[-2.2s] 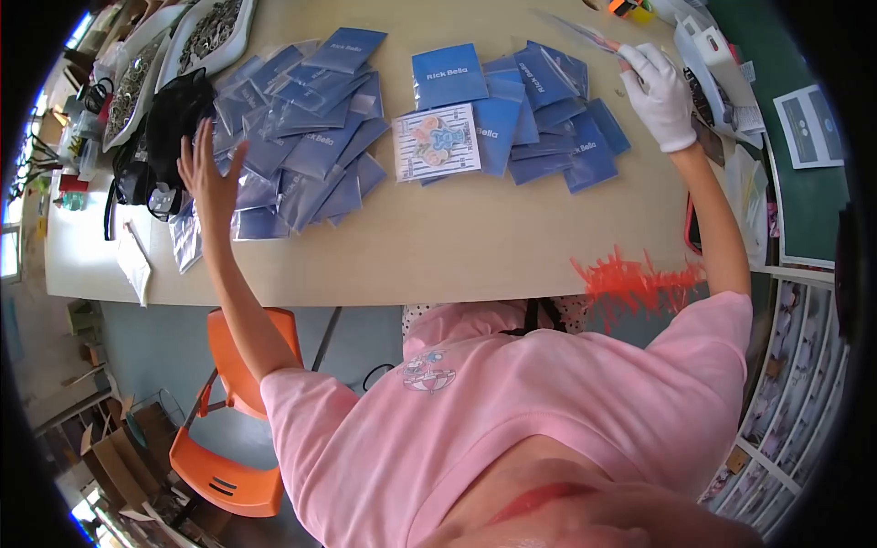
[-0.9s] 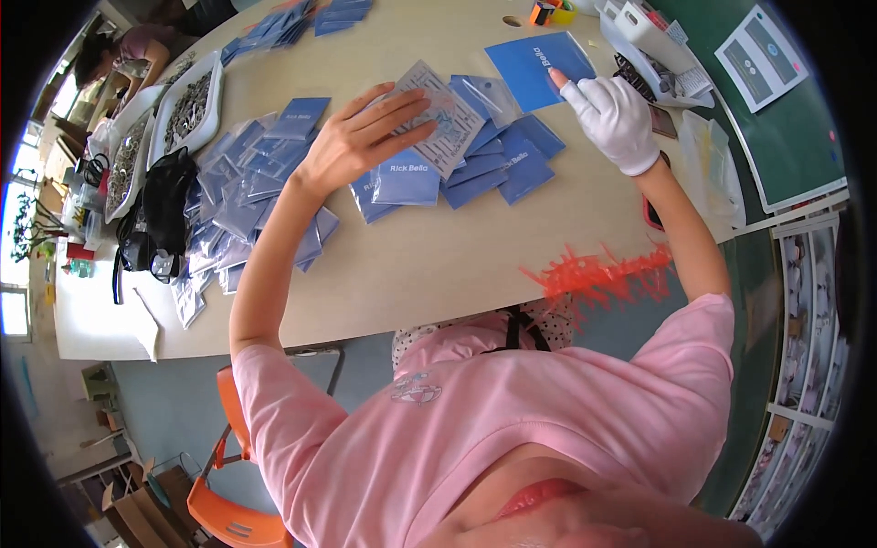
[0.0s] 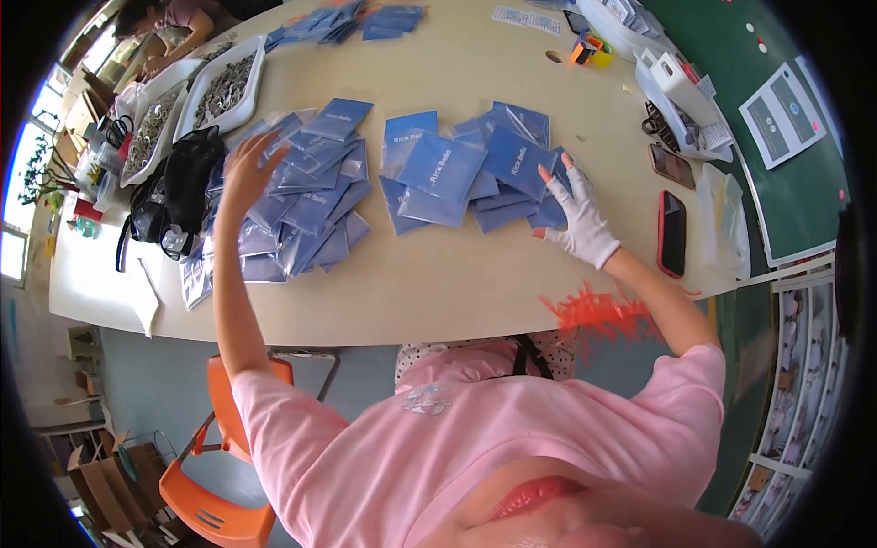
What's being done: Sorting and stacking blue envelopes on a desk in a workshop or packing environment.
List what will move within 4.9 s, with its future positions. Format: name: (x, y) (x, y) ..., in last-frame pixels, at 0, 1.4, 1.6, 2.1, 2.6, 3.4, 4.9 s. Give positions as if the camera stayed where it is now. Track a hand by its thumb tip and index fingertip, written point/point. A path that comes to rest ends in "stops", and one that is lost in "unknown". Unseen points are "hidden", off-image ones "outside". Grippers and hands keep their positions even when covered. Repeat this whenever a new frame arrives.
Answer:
blue envelope with illustrated back: (521, 162) (379, 112) (379, 112) (379, 112) (379, 112) hidden hidden
blue envelope in clear sleeve: (392, 21) (392, 21) (406, 26) (479, 56) (497, 230) (507, 234) (442, 279)
left hand: (283, 151)/(277, 130) (414, 277)/(432, 240) (421, 299)/(442, 267) (409, 292)/(428, 263) (495, 232)/(514, 197) (478, 286)/(506, 256) (431, 301)/(451, 273)
right hand: (533, 236)/(541, 169) (402, 48)/(382, 14) (367, 20)/(377, 9) (474, 76)/(459, 57) (557, 236)/(548, 246) (466, 325)/(463, 310) (471, 343)/(469, 332)

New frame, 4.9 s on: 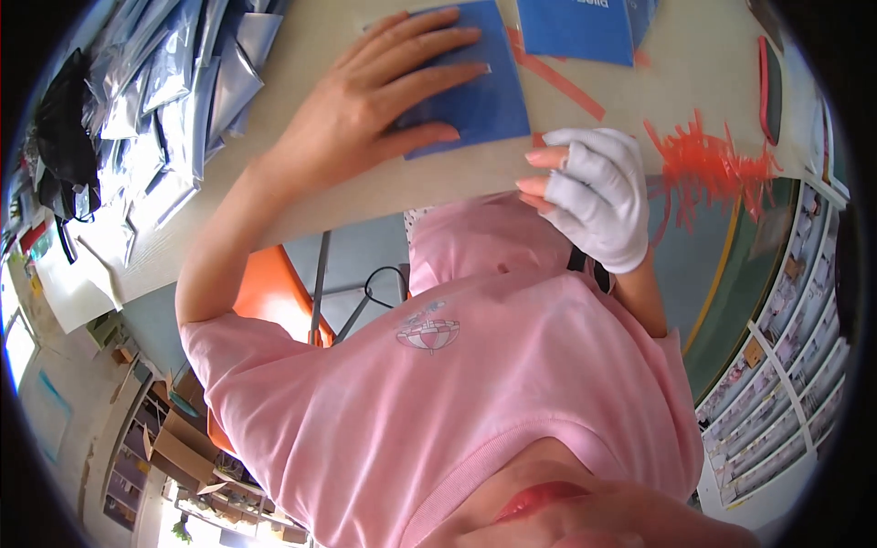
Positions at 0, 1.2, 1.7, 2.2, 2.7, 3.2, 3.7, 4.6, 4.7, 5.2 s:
blue envelope in clear sleeve: (459, 79) (454, 86) (462, 86) (442, 79) (423, 77) (378, 75) (353, 50) stops
blue envelope in clear sleeve: (575, 16) (575, 16) (575, 16) (575, 16) (575, 16) (575, 16) (574, 46) (524, 53) (531, 70) (525, 62)
left hand: (445, 121)/(477, 68) (440, 129)/(458, 30) (434, 125)/(470, 32) (427, 128)/(461, 30) (391, 126)/(416, 6) (415, 200)/(386, 80) (549, 103)/(596, 53) (469, 119)/(537, 86) (462, 85)/(526, 47) (463, 101)/(521, 63)
right hand: (525, 189)/(529, 178) (522, 113)/(531, 92) (546, 104)/(564, 70) (454, 196)/(453, 91) (514, 183)/(530, 109) (521, 192)/(532, 131) (542, 169)/(544, 145) (717, 146)/(728, 141) (721, 153)/(731, 148) (594, 162)/(608, 174)

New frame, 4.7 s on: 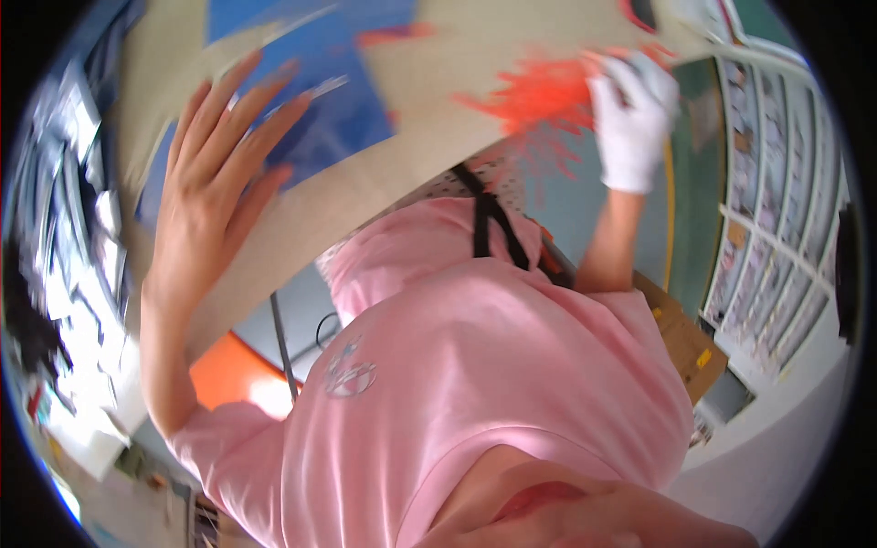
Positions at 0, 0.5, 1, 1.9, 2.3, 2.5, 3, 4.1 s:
blue envelope in clear sleeve: (156, 178) (156, 178) (156, 178) (156, 178) (156, 178) (156, 178) (173, 276) hidden
blue envelope in clear sleeve: (322, 110) (310, 107) (313, 106) (305, 107) (285, 104) (260, 104) (180, 196) (137, 217)
blue envelope in clear sleeve: hidden hidden hidden hidden hidden hidden (223, 27) (283, 55)
left hand: (265, 163)/(298, 96) (276, 172)/(304, 112) (285, 190)/(280, 37) (298, 139)/(209, 93) (290, 151)/(228, 82) (267, 190)/(239, 81) (158, 258)/(156, 222) (292, 130)/(303, 48)
right hand: (595, 75)/(603, 64) (429, 161)/(438, 172) (389, 105)/(404, 91) (381, 100)/(397, 83) (338, 156)/(289, 105) (311, 215)/(252, 163) (431, 99)/(430, 48) (343, 185)/(325, 170)

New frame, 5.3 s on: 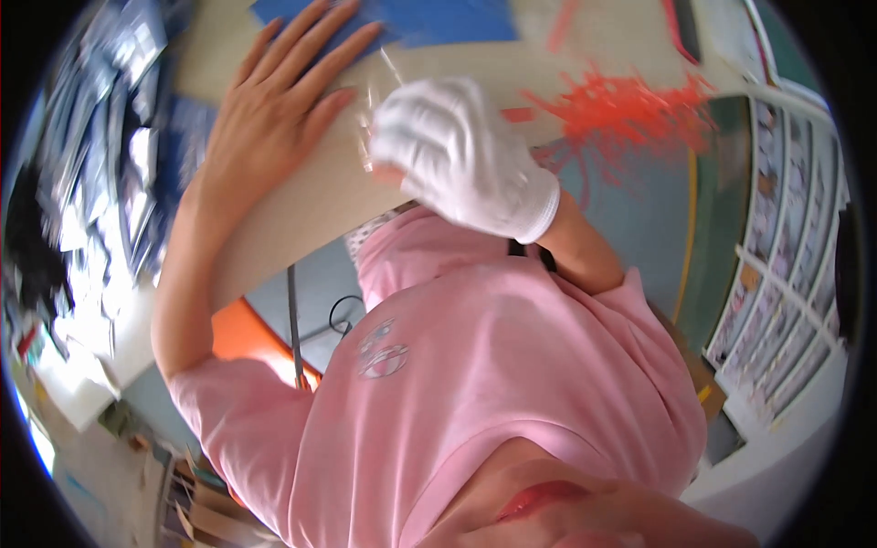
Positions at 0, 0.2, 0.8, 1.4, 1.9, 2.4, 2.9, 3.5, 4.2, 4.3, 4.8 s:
blue envelope in clear sleeve: (322, 25) (324, 8) (329, 58) (343, 103) (323, 108) (346, 101) (344, 100) (293, 60) (265, 47) stops
blue envelope in clear sleeve: (452, 16) (452, 16) (452, 16) (452, 16) (452, 16) (452, 16) (452, 16) (452, 16) (440, 39) (444, 44) (428, 55)
left hand: (337, 83)/(371, 25) (323, 89)/(360, 31) (309, 136)/(357, 78) (310, 144)/(310, 103) (262, 136)/(247, 89) (326, 149)/(302, 64) (319, 151)/(310, 64) (239, 77)/(212, 20) (405, 101)/(446, 43) (395, 99)/(445, 49) (373, 122)/(425, 66)
right hand: (405, 162)/(399, 136) (658, 251)/(650, 243) (671, 95)/(680, 92) (417, 172)/(416, 150) (402, 104)/(415, 91) (409, 104)/(419, 90) (423, 94)/(435, 68) (466, 142)/(460, 110) (462, 216)/(459, 200) (661, 243)/(667, 235) (643, 86)/(651, 83)

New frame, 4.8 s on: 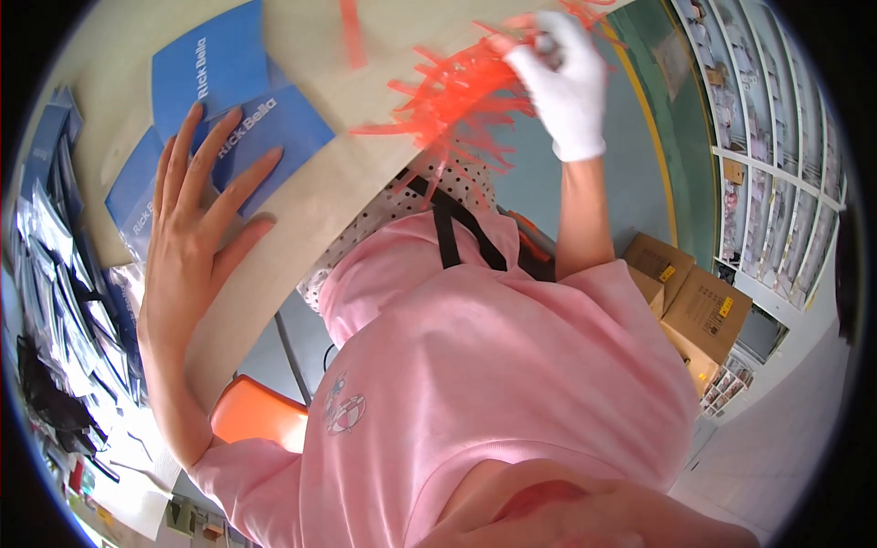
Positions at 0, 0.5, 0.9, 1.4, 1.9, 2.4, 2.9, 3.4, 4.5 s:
blue envelope in clear sleeve: (267, 137) (261, 165) (260, 177) (266, 171) (262, 173) (239, 160) (158, 203) (107, 241) (107, 241)
blue envelope in clear sleeve: (208, 66) hidden hidden hidden hidden hidden (195, 88) (231, 129) (211, 107)
left hand: (254, 216)/(270, 148) (278, 192)/(221, 135) (240, 225)/(202, 105) (284, 213)/(227, 105) (283, 204)/(215, 138) (243, 208)/(210, 111) (202, 151)/(190, 90) (249, 185)/(245, 132) (230, 178)/(249, 122)
right hand: (517, 46)/(526, 37) (368, 206)/(362, 205) (334, 154)/(341, 136) (334, 154)/(339, 134) (341, 148)/(347, 114) (298, 192)/(250, 109) (295, 223)/(254, 185) (300, 234)/(278, 222) (473, 75)/(479, 59)

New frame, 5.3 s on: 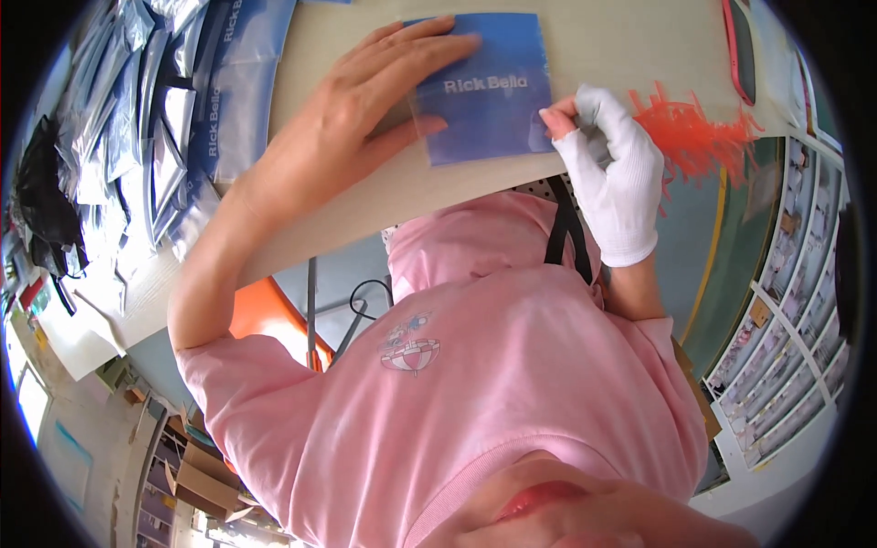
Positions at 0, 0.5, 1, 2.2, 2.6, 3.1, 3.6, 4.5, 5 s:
blue envelope in clear sleeve: (482, 88) (485, 85) (485, 88) (477, 85) outside (287, 13) stops
left hand: (429, 118)/(474, 48) (446, 121)/(469, 20) (451, 125)/(470, 18) (199, 151)/(183, 94) (296, 151)/(257, 84) (180, 166)/(117, 128) (142, 183)/(127, 165) (137, 169)/(116, 160) (480, 31)/outside
right hand: (541, 117)/(558, 119) (546, 112)/(564, 108) (544, 113)/(563, 105) (521, 146)/(550, 56) (404, 84)/outside unknown

